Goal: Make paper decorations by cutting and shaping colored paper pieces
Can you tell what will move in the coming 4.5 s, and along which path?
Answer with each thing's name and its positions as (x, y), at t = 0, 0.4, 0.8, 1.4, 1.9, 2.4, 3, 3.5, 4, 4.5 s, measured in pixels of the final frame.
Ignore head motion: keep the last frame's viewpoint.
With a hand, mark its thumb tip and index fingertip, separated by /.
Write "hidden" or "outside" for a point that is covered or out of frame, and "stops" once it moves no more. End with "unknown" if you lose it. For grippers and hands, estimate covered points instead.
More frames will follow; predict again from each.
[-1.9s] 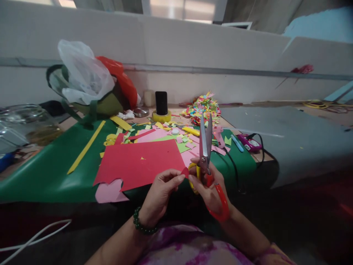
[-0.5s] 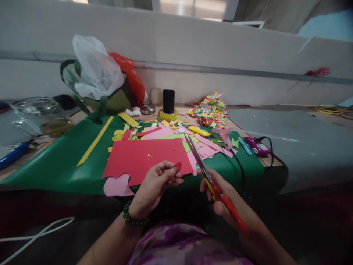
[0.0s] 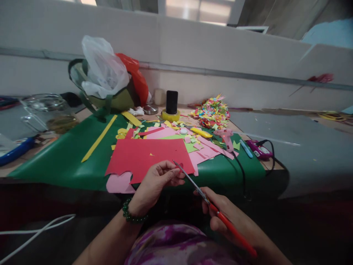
scissors with red and yellow handles: (206, 199) (205, 200) (206, 200) (202, 197) (203, 197) (212, 200) (207, 201) (207, 202) (215, 189) (210, 167)
small red paper piece: (180, 167) (180, 168) (180, 167) (181, 168) (181, 167) (179, 171) (181, 170) (181, 170) (180, 169) (192, 175)
left hand: (184, 169)/(178, 173) (185, 169)/(178, 174) (183, 169)/(177, 172) (185, 167)/(178, 173) (185, 168)/(178, 173) (183, 169)/(177, 172) (185, 172)/(177, 173) (183, 172)/(177, 171) (184, 170)/(176, 173) (196, 179)/(185, 179)
right hand: (213, 226)/(196, 206) (205, 224)/(199, 210) (214, 228)/(197, 207) (199, 218)/(191, 199) (215, 224)/(191, 200) (233, 235)/(205, 210) (201, 225)/(203, 211) (200, 225)/(200, 208) (216, 205)/(202, 189) (193, 180)/(196, 163)

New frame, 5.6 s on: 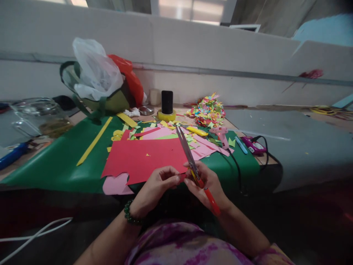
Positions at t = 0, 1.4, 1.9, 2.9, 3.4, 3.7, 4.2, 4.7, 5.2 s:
scissors with red and yellow handles: (195, 172) (193, 194) (194, 194) (205, 196) (201, 198) (202, 199) (205, 193) (202, 163) (203, 163)
small red paper piece: (182, 177) (171, 172) (172, 172) (170, 172) (168, 170) (168, 171) (169, 170) (183, 175) (182, 175)
left hand: (185, 177)/(179, 180) (174, 168)/(168, 171) (174, 169)/(168, 172) (172, 169)/(164, 169) (175, 172)/(160, 166) (175, 172)/(159, 166) (172, 170)/(161, 164) (187, 177)/(179, 178) (185, 177)/(178, 178)
right hand: (183, 180)/(184, 168) (190, 213)/(181, 195) (189, 212)/(182, 195) (220, 226)/(200, 206) (212, 227)/(195, 209) (214, 228)/(196, 208) (219, 218)/(196, 196) (186, 176)/(188, 163) (187, 175)/(189, 162)

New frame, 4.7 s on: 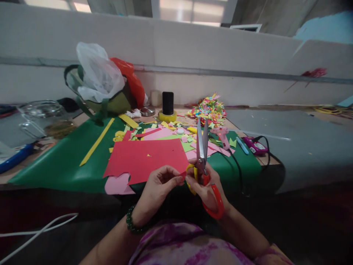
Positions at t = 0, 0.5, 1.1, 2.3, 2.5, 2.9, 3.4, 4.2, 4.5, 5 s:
scissors with red and yellow handles: (202, 163) (202, 163) (203, 162) (205, 161) (205, 161) (200, 162) (196, 163) (190, 192) stops
small red paper piece: (183, 175) (182, 175) (178, 173) (178, 173) (178, 172) (181, 176) (180, 176) (169, 169) (168, 170) (168, 172)
left hand: (186, 177)/(179, 178) (185, 177)/(178, 178) (181, 176)/(175, 178) (181, 177)/(175, 178) (181, 176)/(174, 177) (184, 179)/(178, 178) (184, 177)/(178, 180) (172, 170)/(165, 170) stops
right hand: (186, 176)/(188, 164) (187, 175)/(189, 163) (188, 173)/(190, 161) (188, 173)/(191, 160) (188, 172)/(191, 160) (183, 175)/(187, 162) (181, 174)/(183, 162) (198, 224)/(183, 202) (197, 218)/(180, 197) (199, 219)/(182, 199)

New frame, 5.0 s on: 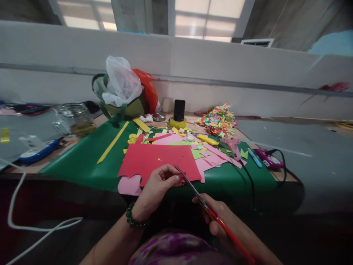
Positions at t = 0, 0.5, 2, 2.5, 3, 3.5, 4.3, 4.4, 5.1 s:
scissors with red and yellow handles: (202, 201) hidden (212, 209) (220, 193) (210, 169) (212, 168) (207, 170) (206, 172) (206, 203)
small red paper piece: (181, 177) (181, 177) (175, 176) (179, 177) (193, 183) (190, 179) (190, 182) (185, 179) (182, 180)
left hand: (185, 177)/(178, 176) (183, 177)/(177, 175) (186, 182)/(171, 172) (185, 178)/(179, 170) (197, 186)/(187, 184) (195, 184)/(184, 183) (193, 181)/(186, 183) (189, 178)/(183, 180) (186, 178)/(178, 178)

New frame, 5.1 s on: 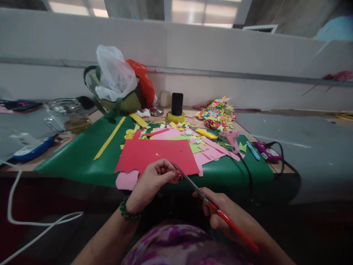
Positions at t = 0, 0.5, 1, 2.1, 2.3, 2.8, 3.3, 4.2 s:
left hand: (183, 173)/(175, 173) (182, 172)/(174, 173) (182, 173)/(174, 173) (181, 178)/(172, 166) (180, 178)/(171, 165) (179, 178)/(168, 165) (179, 179)/(167, 166) (179, 177)/(176, 161)
right hand: (199, 221)/(195, 204) (204, 221)/(194, 204) (197, 222)/(196, 208) (233, 239)/(199, 211) (230, 237)/(199, 211) (222, 235)/(198, 209) (224, 239)/(199, 211) (218, 216)/(198, 199)

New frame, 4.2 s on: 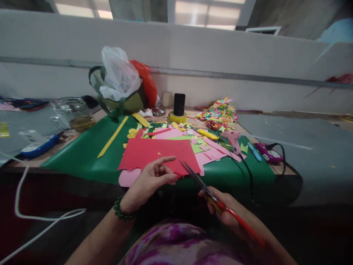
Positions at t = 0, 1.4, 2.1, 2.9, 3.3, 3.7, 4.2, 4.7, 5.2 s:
scissors with red and yellow handles: (210, 194) (206, 195) (217, 165) (218, 147) stops
small red paper piece: (177, 177) (180, 176) (179, 171) (170, 125) stops
left hand: (181, 175)/(178, 159) (187, 177)/(180, 178) (182, 171)/(173, 171) (173, 126)/(170, 127) (170, 125)/(172, 129) (169, 124)/(170, 126) (169, 125)/(170, 125) (172, 129)/(170, 129) (173, 129)/(170, 131)
right hand: (219, 213)/(199, 198) (216, 229)/(198, 205) (213, 170)/(210, 163) (176, 127)/(174, 121) (174, 127)/(169, 121) (171, 128)/(168, 124) (170, 129)/(168, 124) (168, 128)/(170, 121) (173, 127)/(171, 121)

